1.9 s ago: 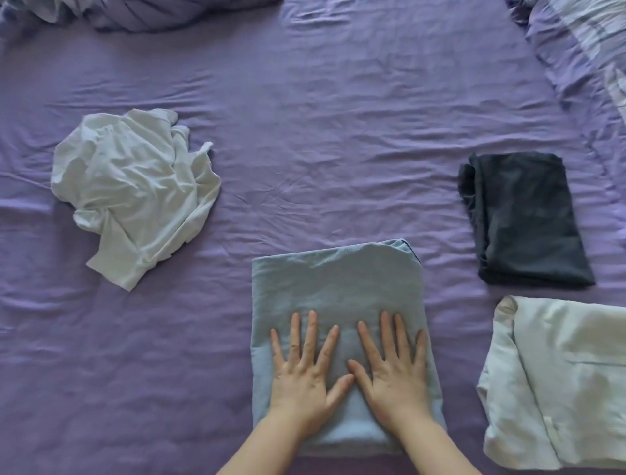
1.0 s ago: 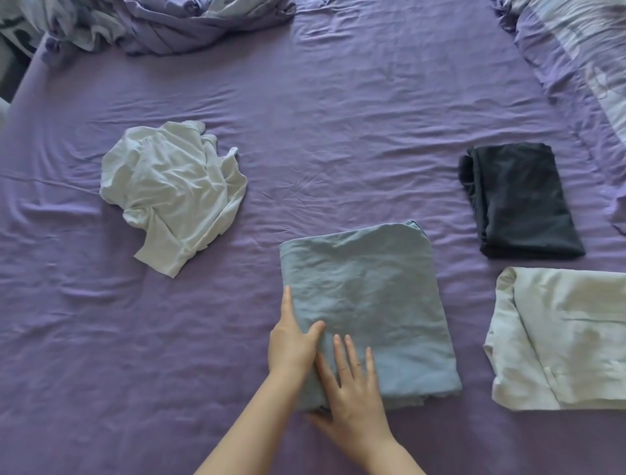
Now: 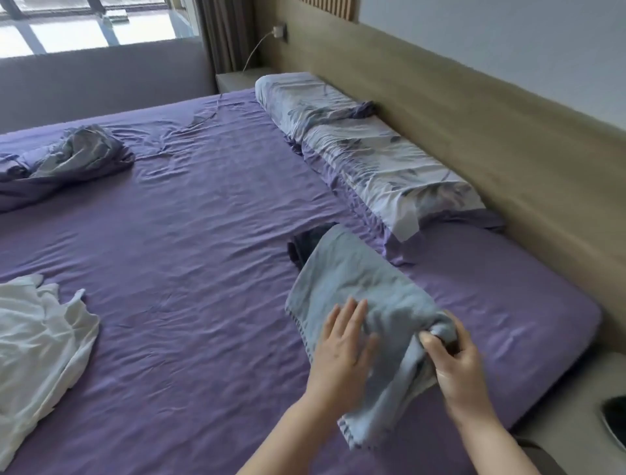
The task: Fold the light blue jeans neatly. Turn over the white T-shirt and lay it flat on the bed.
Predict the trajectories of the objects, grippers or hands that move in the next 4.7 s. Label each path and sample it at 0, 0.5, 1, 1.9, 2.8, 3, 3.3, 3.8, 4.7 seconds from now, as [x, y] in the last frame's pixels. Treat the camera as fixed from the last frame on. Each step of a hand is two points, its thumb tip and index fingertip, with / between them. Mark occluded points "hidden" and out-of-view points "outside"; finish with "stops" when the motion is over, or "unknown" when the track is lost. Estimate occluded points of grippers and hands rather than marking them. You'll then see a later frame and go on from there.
light blue jeans: [370, 328] [441, 321] [451, 308] outside stops
white T-shirt: [39, 353] [39, 353] [39, 353] [39, 353] [39, 353] [39, 353] [39, 353] outside outside
left hand: [378, 334]/[363, 293] [438, 372]/[414, 357] [430, 374]/[399, 337] [350, 420]/[331, 383] outside outside outside outside unknown
right hand: [417, 333]/[422, 312] [474, 351]/[465, 334] [434, 346]/[434, 326] [395, 454]/[385, 407] outside outside outside/[25, 434] [26, 379]/[22, 380] outside

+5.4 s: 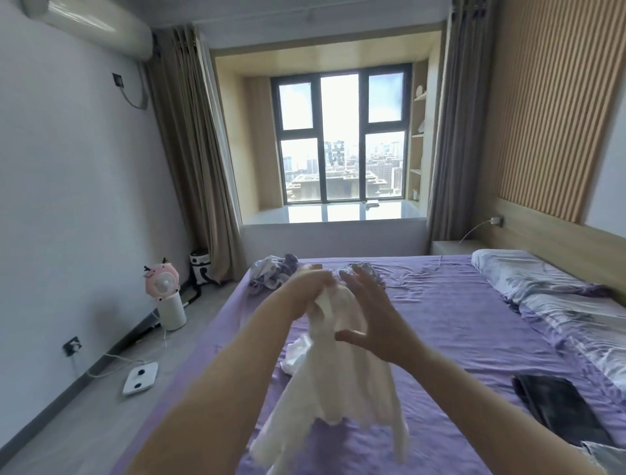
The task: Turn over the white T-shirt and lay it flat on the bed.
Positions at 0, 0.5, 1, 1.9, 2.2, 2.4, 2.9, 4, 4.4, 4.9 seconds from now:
white T-shirt: [337, 372] [400, 411] [425, 402] [469, 413] [461, 393] [456, 368] [474, 431] [432, 454] [419, 458] [418, 453]
left hand: [336, 282]/[333, 278] [384, 308]/[382, 310] [444, 306]/[447, 304] [478, 327]/[472, 330] [469, 345]/[458, 343] [434, 384]/[423, 383] [451, 386]/[439, 364] [385, 352]/[381, 358] [381, 374]/[381, 377] [386, 371]/[387, 373]
right hand: [334, 332]/[341, 272] [402, 299]/[397, 305] [437, 334]/[420, 288] [482, 341]/[462, 324] [485, 316]/[509, 317] [499, 284]/[500, 286] [523, 311]/[523, 318] [454, 363]/[455, 364] [451, 386]/[449, 387] [438, 387]/[440, 385]

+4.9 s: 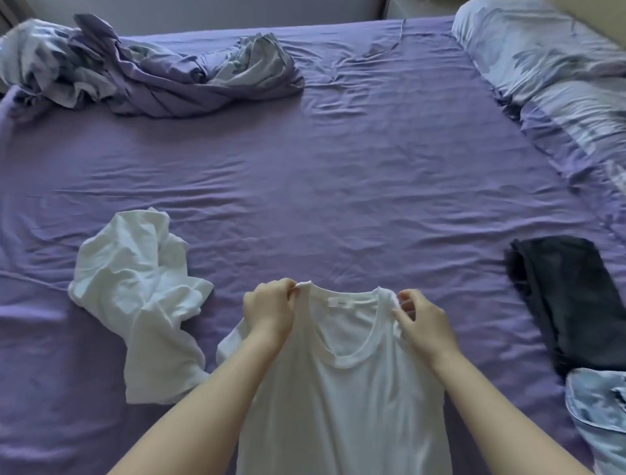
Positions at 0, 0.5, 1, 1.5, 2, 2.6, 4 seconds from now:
white T-shirt: [344, 402] [344, 398] [371, 404] [352, 409] [352, 428] [361, 434] [348, 426]
left hand: [292, 283]/[293, 283] [399, 346]/[415, 331] [424, 338]/[414, 302] [453, 417]/[432, 376] [450, 422]/[421, 383] [353, 445]/[338, 401] [263, 411]/[265, 380]
right hand: [393, 306]/[395, 299] [430, 354]/[431, 353] [464, 362]/[470, 356] [456, 377]/[481, 330] [493, 385]/[506, 353] [418, 448]/[402, 398] [292, 399]/[301, 364]

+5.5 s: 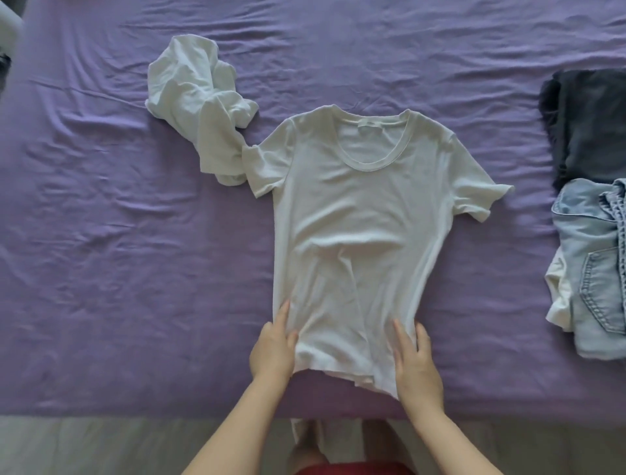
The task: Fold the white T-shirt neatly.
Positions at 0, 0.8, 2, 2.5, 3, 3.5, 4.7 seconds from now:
white T-shirt: [357, 245] [371, 243] [358, 258] [358, 258] [358, 258] [360, 250] [358, 246]
left hand: [293, 326]/[284, 297] [248, 381]/[261, 350] [347, 292]/[351, 257] [372, 233]/[367, 197] [388, 202]/[388, 163] [391, 192]/[394, 147] [379, 193]/[386, 170]
right hand: [396, 351]/[396, 318] [342, 401]/[335, 388] [360, 311]/[365, 280] [380, 220]/[386, 189] [378, 193]/[394, 156] [443, 156]/[438, 138] [414, 193]/[420, 166]

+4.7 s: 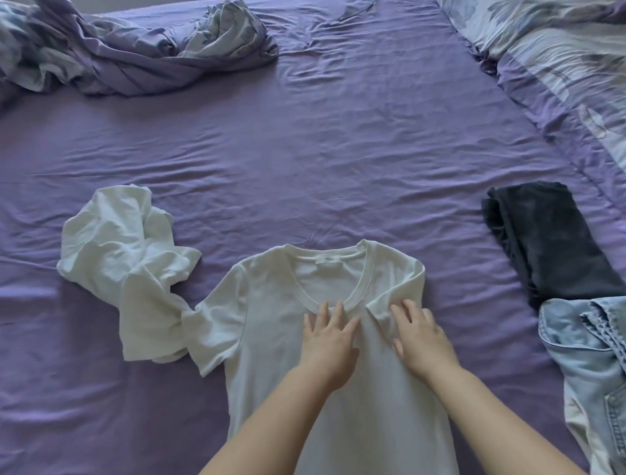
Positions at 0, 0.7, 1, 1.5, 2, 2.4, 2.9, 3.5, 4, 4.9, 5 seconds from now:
white T-shirt: [337, 377] [359, 363] [359, 362] [351, 365] [343, 402] [343, 402] [343, 402] [337, 392] [339, 361] [337, 334] [336, 333]
left hand: [354, 343]/[356, 310] [228, 376]/[232, 339] [208, 369]/[210, 320] [248, 308]/[257, 282] [282, 367]/[295, 334] outside outside outside [292, 354]/[289, 356] [291, 238]/[285, 246] [293, 242]/[286, 246]
right hand: [393, 335]/[392, 299] [227, 314]/[222, 296] [227, 308]/[218, 295] [273, 286]/[276, 274] [324, 391]/[323, 372] outside outside outside [384, 346]/[378, 347] [371, 238]/[372, 242] [368, 242]/[370, 245]

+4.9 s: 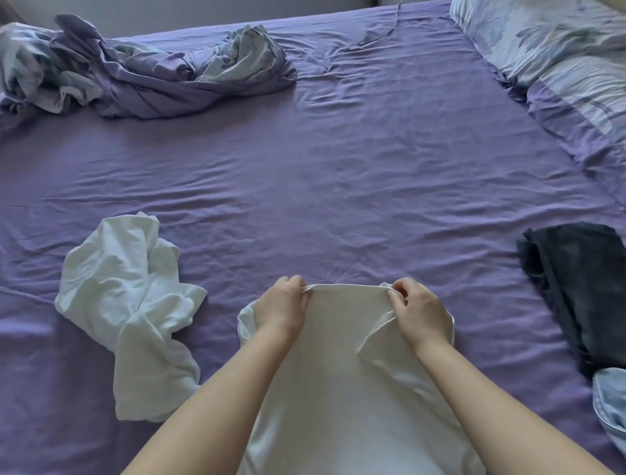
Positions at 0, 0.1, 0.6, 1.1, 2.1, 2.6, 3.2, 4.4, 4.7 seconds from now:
white T-shirt: [352, 387] [351, 385] [345, 387] [353, 383] [356, 386] [356, 386] [351, 385] [295, 384] [298, 384]
left hand: [305, 282]/[298, 288] [307, 286]/[299, 288] [312, 376]/[295, 339] [253, 291]/[244, 283] [324, 469]/[314, 413] outside [373, 439]/[366, 406] [230, 412]/[233, 381] [251, 395]/[224, 391]
right hand: [394, 286]/[396, 290] [391, 290]/[393, 292] [370, 374]/[386, 350] [448, 312]/[454, 298] [403, 458]/[396, 408] outside/[440, 464] [458, 425]/[464, 412] [321, 411]/[308, 378] [320, 360]/[337, 322]

